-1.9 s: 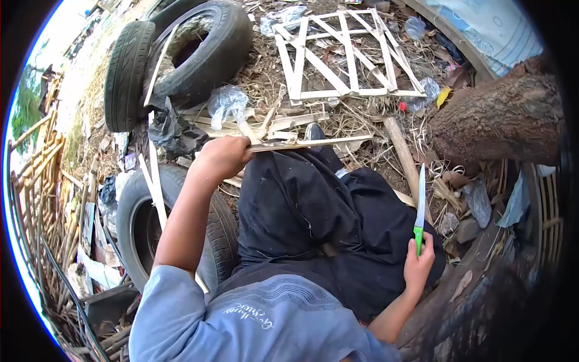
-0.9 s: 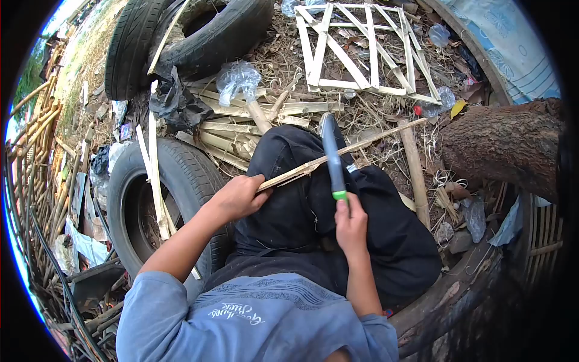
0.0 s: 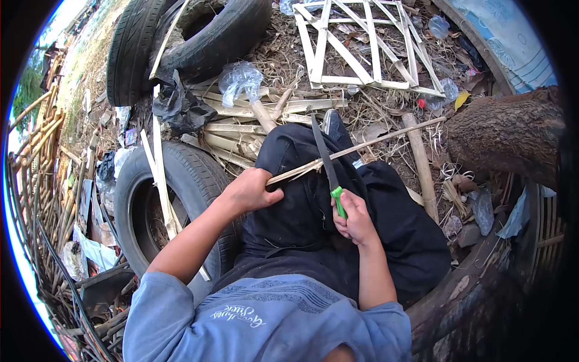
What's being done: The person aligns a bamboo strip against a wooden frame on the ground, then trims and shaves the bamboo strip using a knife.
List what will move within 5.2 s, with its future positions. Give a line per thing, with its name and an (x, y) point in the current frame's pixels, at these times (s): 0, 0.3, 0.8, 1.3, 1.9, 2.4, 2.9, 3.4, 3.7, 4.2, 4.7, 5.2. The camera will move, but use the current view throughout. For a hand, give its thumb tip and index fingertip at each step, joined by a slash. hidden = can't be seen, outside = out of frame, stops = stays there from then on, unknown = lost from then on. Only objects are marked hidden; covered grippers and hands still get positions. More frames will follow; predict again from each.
green-handled knife: (329, 168) (334, 169) (331, 169) (330, 168) (369, 142) (510, 243) (386, 178) (383, 120) (370, 138) (400, 142) (325, 131) (408, 99)
bamboo strip with a dark patch: (344, 152) (344, 152) (345, 150) (346, 149) (346, 149) (346, 151) (342, 144) (334, 141) (344, 134) (344, 127) (329, 122) (338, 126)
left hand: (277, 192)/(265, 188) (279, 193)/(266, 188) (279, 193)/(266, 188) (279, 193)/(264, 189) (283, 194)/(268, 189) (279, 194)/(267, 189) (280, 188)/(253, 202) (284, 182)/(264, 204) (285, 181)/(267, 206) (278, 171)/(260, 203) (281, 166)/(260, 193) (279, 170)/(257, 196)
right hand: (342, 192)/(335, 203) (341, 195)/(338, 199) (339, 196)/(336, 201) (337, 196)/(337, 204) (328, 172)/(341, 177) (493, 227)/(495, 228) (385, 198)/(381, 198) (385, 137)/(392, 145) (381, 158)/(385, 166) (392, 160)/(379, 175) (345, 137)/(363, 140) (415, 118)/(421, 128)

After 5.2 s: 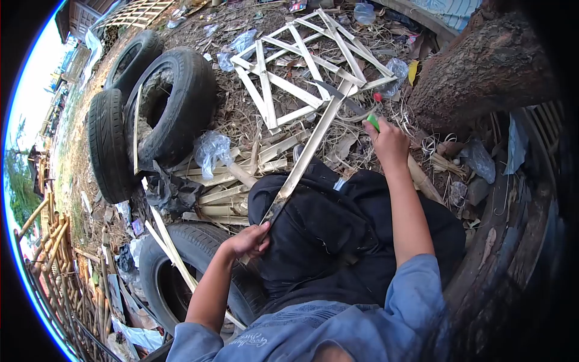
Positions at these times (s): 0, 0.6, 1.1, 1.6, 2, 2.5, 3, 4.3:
green-handled knife: (354, 107) (367, 138) (379, 102) (283, 174) (331, 102) (304, 144) (339, 138) (286, 175)
left hand: (268, 220)/(258, 248) (267, 222)/(264, 252) (270, 227)/(263, 252) (275, 227)/(273, 251) (277, 227)/(273, 248) (277, 224)/(273, 246) (272, 221)/(271, 252) (277, 222)/(275, 249)
right hand: (366, 121)/(378, 126) (372, 151)/(365, 174) (384, 107)/(388, 126) (305, 183)/(327, 186) (344, 110)/(364, 117) (324, 150)/(343, 142) (350, 154)/(359, 163) (300, 182)/(322, 179)

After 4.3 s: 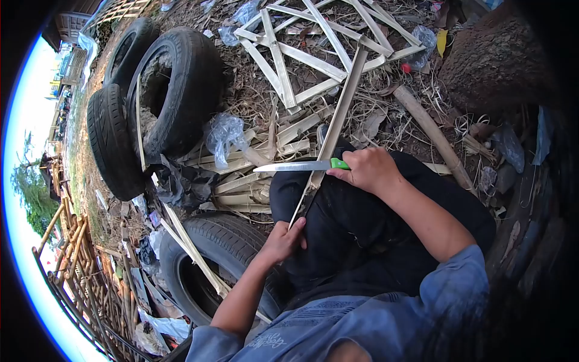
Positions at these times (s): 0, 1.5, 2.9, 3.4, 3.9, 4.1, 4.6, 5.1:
green-handled knife: (312, 166) (415, 77) (364, 93) (378, 33) (442, 123) (444, 150) (420, 149) (358, 163)
bamboo strip with a dark patch: (327, 147) (335, 150) (330, 133) (324, 138) (324, 141) (324, 146) (332, 178) (345, 173)
left hand: (304, 219)/(302, 247) (297, 225)/(292, 251) (295, 217)/(296, 247) (295, 220)/(294, 248) (298, 218)/(298, 247) (299, 220)/(301, 247) (300, 247)/(284, 264) (307, 232)/(285, 251)
right hand: (330, 176)/(354, 168) (416, 87)/(419, 103) (380, 112)/(393, 122) (390, 45)/(402, 63) (436, 129)/(429, 147) (446, 160)/(436, 173) (425, 176)/(409, 183) (374, 183)/(375, 196)

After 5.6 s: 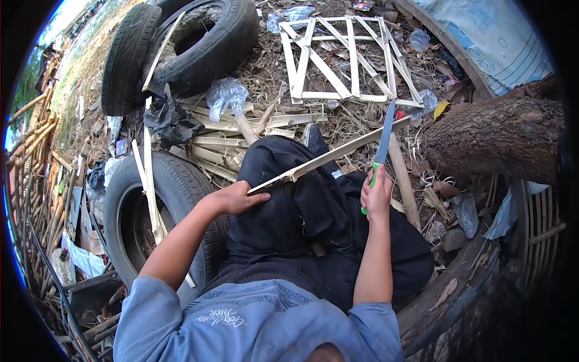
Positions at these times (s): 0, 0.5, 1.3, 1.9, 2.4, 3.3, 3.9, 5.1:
green-handled knife: (381, 156) (369, 157) (372, 156) (394, 154) (383, 154) (369, 157) (359, 160) (364, 160)
left hand: (268, 196)/(246, 205) (269, 199)/(246, 202) (271, 200)/(248, 199) (270, 198)/(247, 199) (271, 197)/(252, 195) (270, 197)/(250, 193) (275, 200)/(250, 201) (272, 199)/(251, 201)
right hand: (381, 165)/(370, 181) (369, 168)/(362, 184) (369, 166)/(369, 179) (388, 162)/(383, 176) (380, 163)/(375, 177) (364, 170)/(360, 184) (349, 180)/(346, 193) (343, 176)/(342, 190)

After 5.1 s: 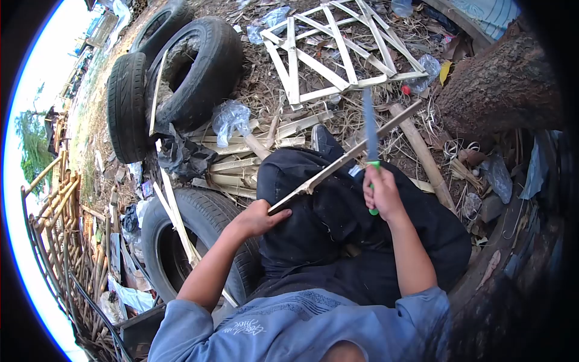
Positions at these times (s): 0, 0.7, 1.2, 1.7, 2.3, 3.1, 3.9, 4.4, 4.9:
green-handled knife: (373, 152) (345, 163) (341, 167) (339, 168) (339, 165) (348, 163) (337, 177) stops
left hand: (290, 213)/(272, 218) (288, 215)/(274, 215) (286, 216)/(271, 216) (284, 217)/(267, 215) (287, 213)/(275, 212) (288, 213)/(279, 207) (288, 214)/(274, 213) stops
right hand: (356, 175)/(358, 189) (345, 184)/(351, 198) (349, 183)/(352, 199) (345, 186)/(349, 198) (347, 183)/(351, 202) (353, 173)/(356, 200) (343, 185)/(354, 208) stops

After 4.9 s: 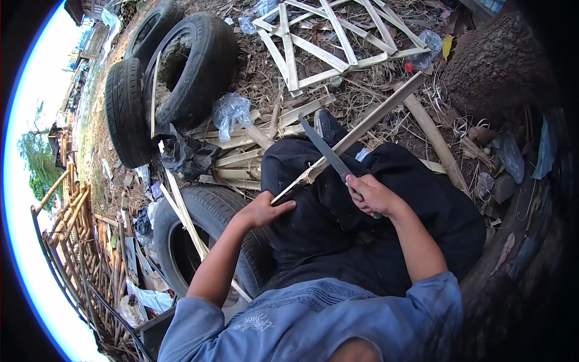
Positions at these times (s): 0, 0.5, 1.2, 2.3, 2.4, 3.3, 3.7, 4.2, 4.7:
green-handled knife: (339, 166) (338, 170) (354, 148) (327, 170) (324, 187) (328, 210) (339, 208) (420, 186) (410, 191)
bamboo strip with a dark patch: (343, 146) (343, 146) (342, 144) (330, 152) (332, 152) (322, 150) (323, 145) (312, 104) (311, 161)
left hand: (297, 204)/(280, 205) (296, 204)/(283, 206) (297, 203)/(283, 206) (293, 205)/(276, 216) (294, 205)/(277, 215) (281, 193)/(275, 225) (280, 199)/(273, 226) (336, 184)/(361, 176) (345, 217)/(341, 219)
right hand: (347, 174)/(362, 198) (346, 177)/(362, 197) (352, 168)/(361, 190) (340, 179)/(357, 200) (336, 190)/(357, 208) (330, 244)/(338, 238) (346, 236)/(349, 236) (384, 228)/(396, 216) (391, 239)/(405, 234)

